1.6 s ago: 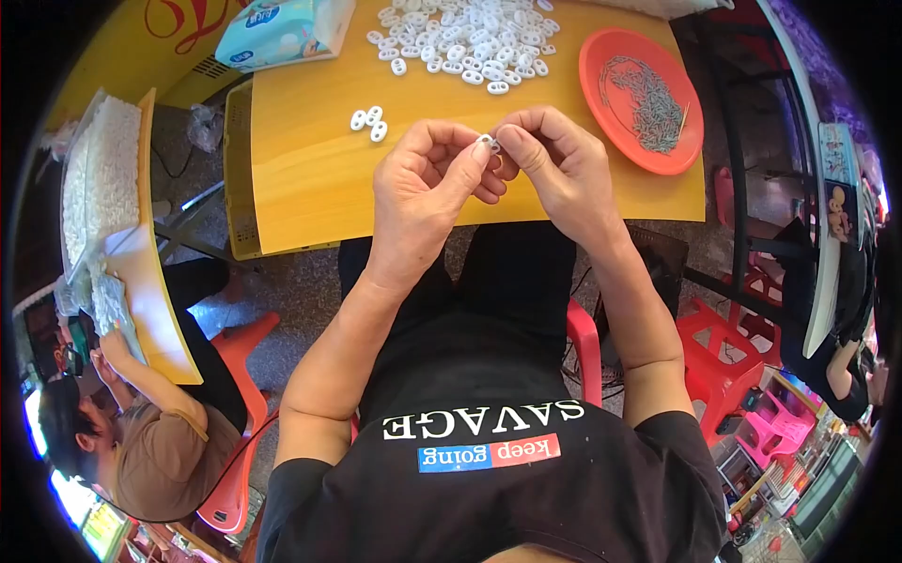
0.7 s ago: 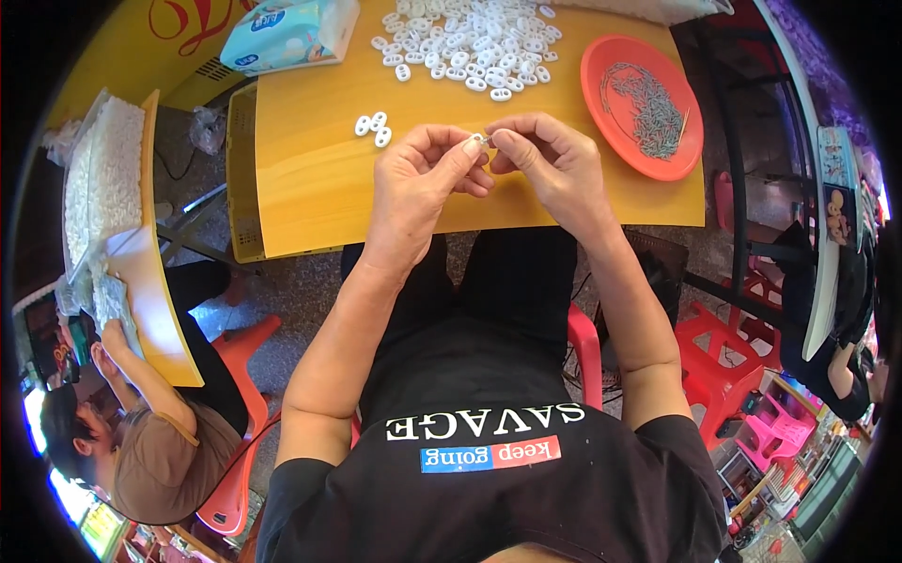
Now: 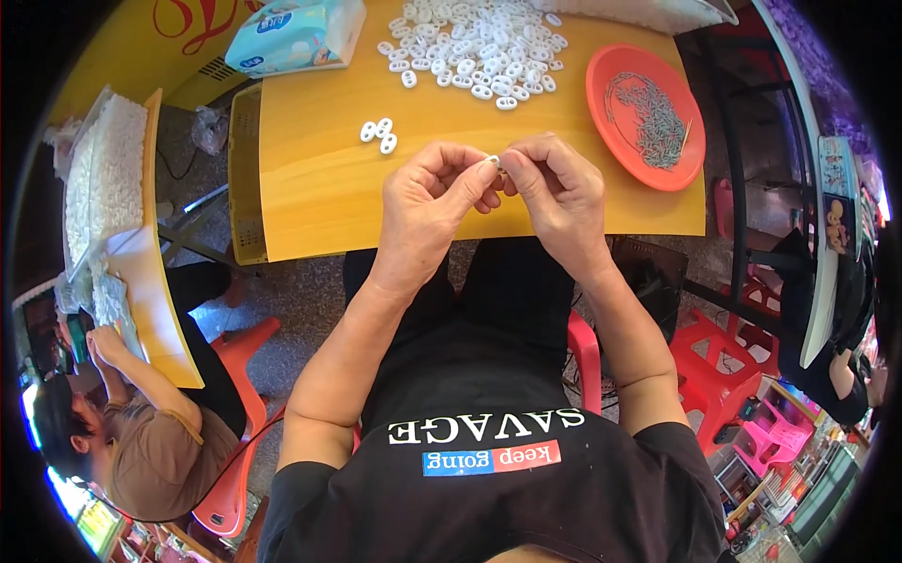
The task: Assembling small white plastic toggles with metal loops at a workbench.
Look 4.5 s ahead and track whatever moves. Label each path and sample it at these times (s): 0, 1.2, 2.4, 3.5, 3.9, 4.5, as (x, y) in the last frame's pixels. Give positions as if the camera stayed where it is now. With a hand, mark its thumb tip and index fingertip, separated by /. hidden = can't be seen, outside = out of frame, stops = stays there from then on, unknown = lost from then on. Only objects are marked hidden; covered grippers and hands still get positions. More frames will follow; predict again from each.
white oval plastic toggle half: (492, 160) (369, 177) (443, 147) (448, 146) (444, 164) (434, 178)
small metal wire loop: (499, 162) (377, 173) (451, 146) hidden hidden hidden
white oval plastic toggle half: (388, 144) (404, 162) (461, 133) (448, 142) (444, 153) (414, 180)
left hand: (492, 164)/(491, 164) (361, 182)/(364, 178) (441, 150)/(441, 151) (444, 148)/(447, 151) (439, 175)/(436, 150) (432, 188)/(457, 166)
right hand: (507, 160)/(509, 163) (425, 163)/(413, 148) (482, 128)/(471, 112) (468, 143)/(458, 128) (469, 149)/(452, 129) (447, 175)/(459, 104)

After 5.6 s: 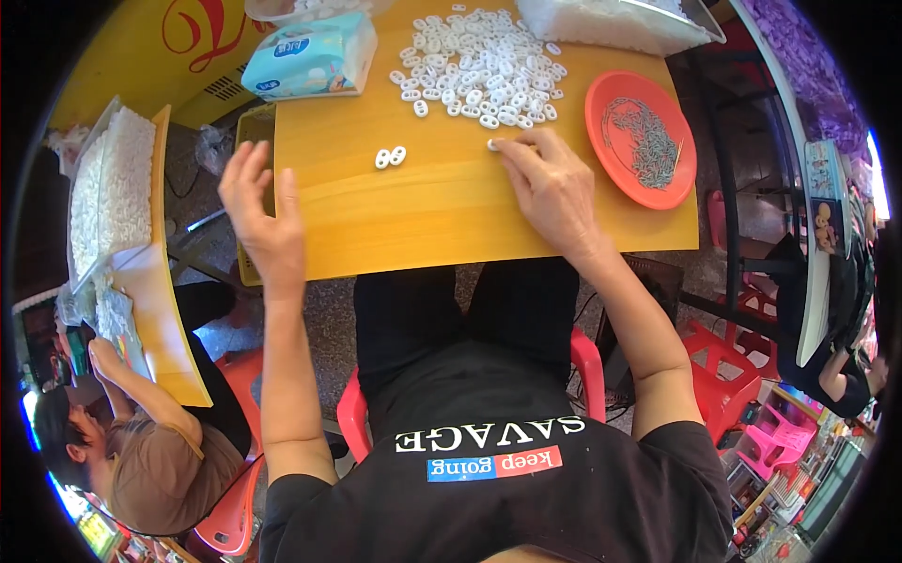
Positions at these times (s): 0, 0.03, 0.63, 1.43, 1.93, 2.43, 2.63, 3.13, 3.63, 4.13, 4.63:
white oval plastic toggle half: (493, 144) (487, 146) (446, 144) (419, 177) stops
white oval plastic toggle half: hidden hidden hidden (455, 117) (427, 134) (421, 142) hidden hidden hidden hidden hidden
left hand: (285, 171)/(262, 147) (303, 172)/(282, 143) (432, 193)/(436, 163) (430, 188)/(420, 150) (431, 187)/(423, 151) (433, 188)/(419, 152) (432, 188)/(417, 153) (434, 163)/(412, 107) (444, 118)/(427, 93) (414, 132)/(406, 105) (415, 129)/(392, 93)
right hand: (512, 158)/(508, 143) (506, 163)/(501, 146) (470, 190)/(458, 168) (472, 166)/(457, 143) (458, 160)/(442, 136) (431, 144)/(419, 113) (417, 143)/(411, 108) (481, 174)/(478, 143) (485, 175)/(484, 149) stops

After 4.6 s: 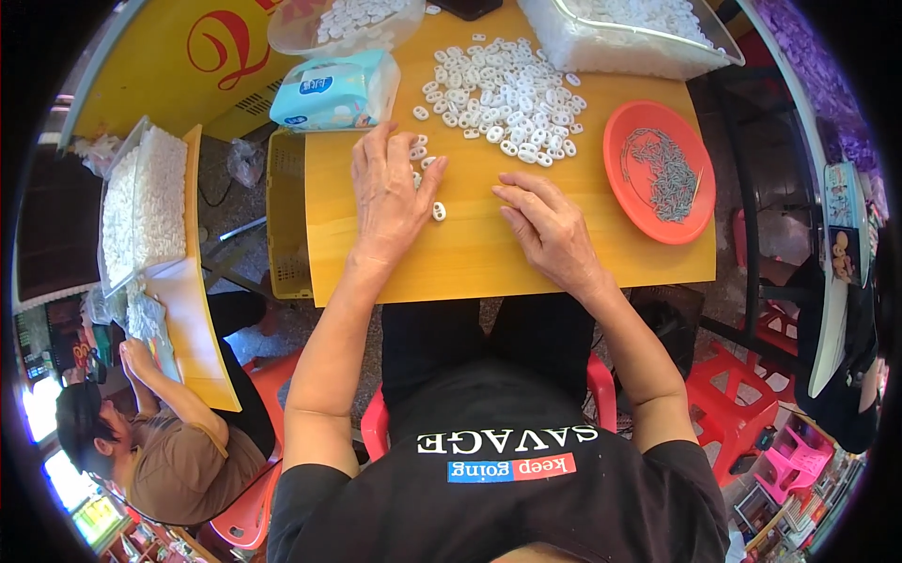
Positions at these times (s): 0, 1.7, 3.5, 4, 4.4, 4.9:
white oval plastic toggle half: hidden (471, 135) (471, 135) (470, 141) (481, 149) (512, 197)
left hand: (440, 164)/(417, 129) (435, 151)/(436, 133) (430, 134)/(439, 126) (467, 144)/(466, 138) (477, 154)/(474, 150) (499, 186)/(506, 186)

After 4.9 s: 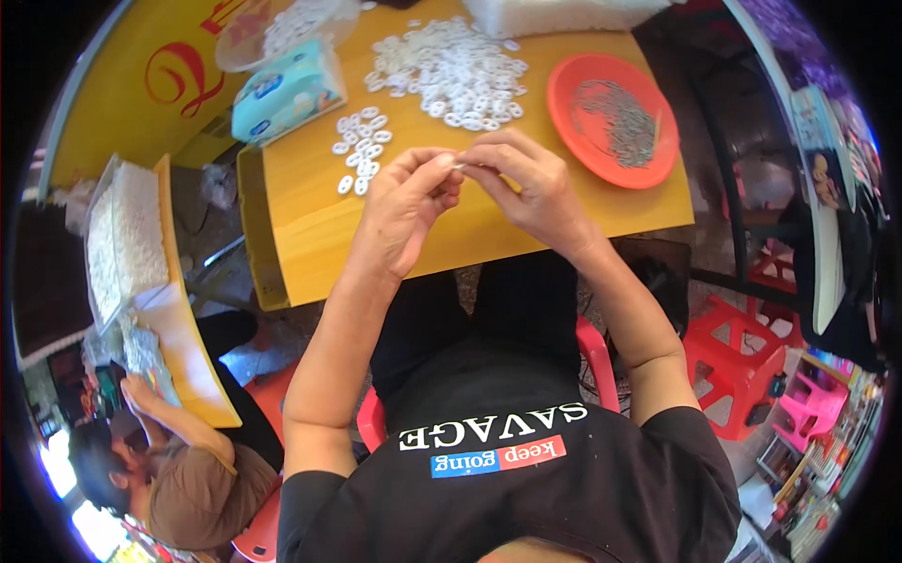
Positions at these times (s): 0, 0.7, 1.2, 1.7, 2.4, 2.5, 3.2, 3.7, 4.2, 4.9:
white oval plastic toggle half: (458, 165) (495, 198) (492, 214) (493, 216) (484, 182) (482, 181) (475, 184) (476, 184) (474, 185) (461, 174)
small metal wire loop: hidden hidden hidden hidden (528, 151) (510, 161) (483, 182) (484, 182) (481, 184) (468, 175)
left hand: (444, 156)/(452, 155) (490, 204)/(489, 194) (484, 217)/(486, 210) (485, 220)/(487, 211) (477, 187)/(480, 179) (473, 188)/(476, 181) (470, 191)/(470, 188) (471, 193)/(474, 188) (476, 194)/(472, 193) (458, 177)/(458, 180)
right hand: (473, 168)/(473, 156) (558, 190)/(561, 182) (617, 133)/(620, 130) (601, 119)/(604, 114) (550, 140)/(530, 140) (529, 150)/(514, 157) (499, 162)/(485, 176) (497, 166)/(487, 174) (492, 171)/(486, 175) (479, 161)/(472, 171)

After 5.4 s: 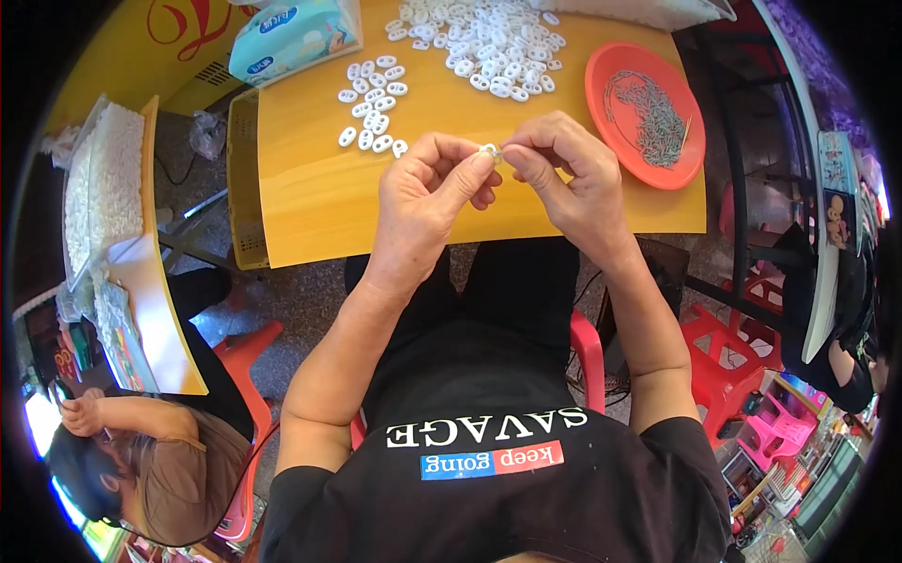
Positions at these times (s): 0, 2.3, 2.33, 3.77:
white oval plastic toggle half: (400, 148) (427, 135) (429, 134) (453, 132)
white oval plastic toggle half: (488, 151) (381, 167) (384, 166) (439, 144)
small metal wire loop: (499, 152) (390, 163) (392, 160) (445, 143)
left hand: (487, 156)/(484, 159) (376, 172)/(379, 171) (379, 170)/(382, 169) (437, 148)/(437, 149)
right hand: (509, 153)/(517, 144) (436, 143)/(446, 134) (438, 141)/(448, 132) (470, 137)/(471, 128)

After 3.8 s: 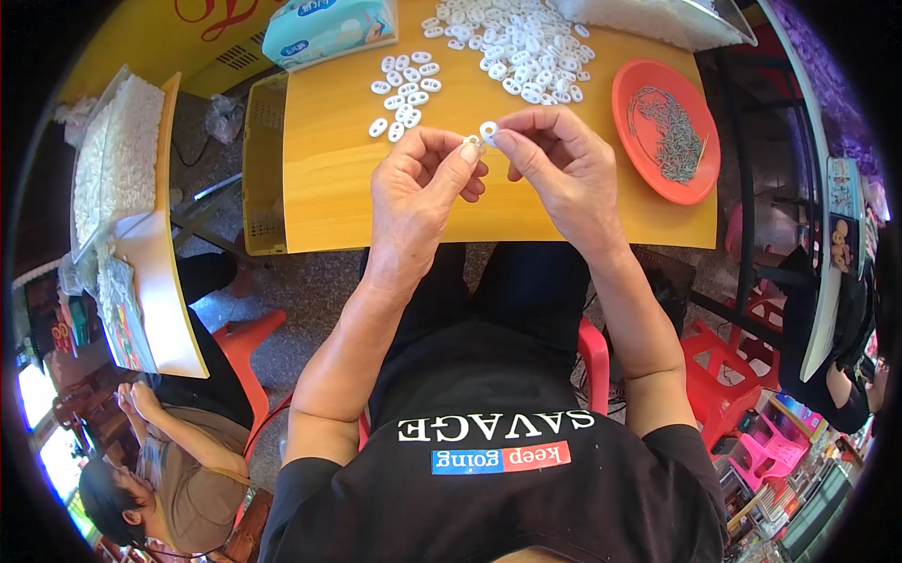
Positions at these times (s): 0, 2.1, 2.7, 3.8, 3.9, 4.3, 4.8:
white oval plastic toggle half: hidden hidden (469, 102) (477, 105) (475, 98) (453, 97) (440, 128)
white oval plastic toggle half: hidden hidden hidden (516, 110) (516, 109) (511, 113) (487, 115)
left hand: (471, 146)/(469, 147) (266, 151)/(239, 133) (449, 129)/(451, 103) (475, 112)/(470, 101) (473, 107)/(470, 95) (447, 106)/(448, 93) (432, 139)/(441, 120)
right hand: (504, 138)/(505, 130) (536, 104)/(534, 90) (514, 120)/(504, 95) (528, 139)/(527, 128) (527, 132)/(526, 119) (522, 121)/(522, 109) (496, 121)/(497, 107)

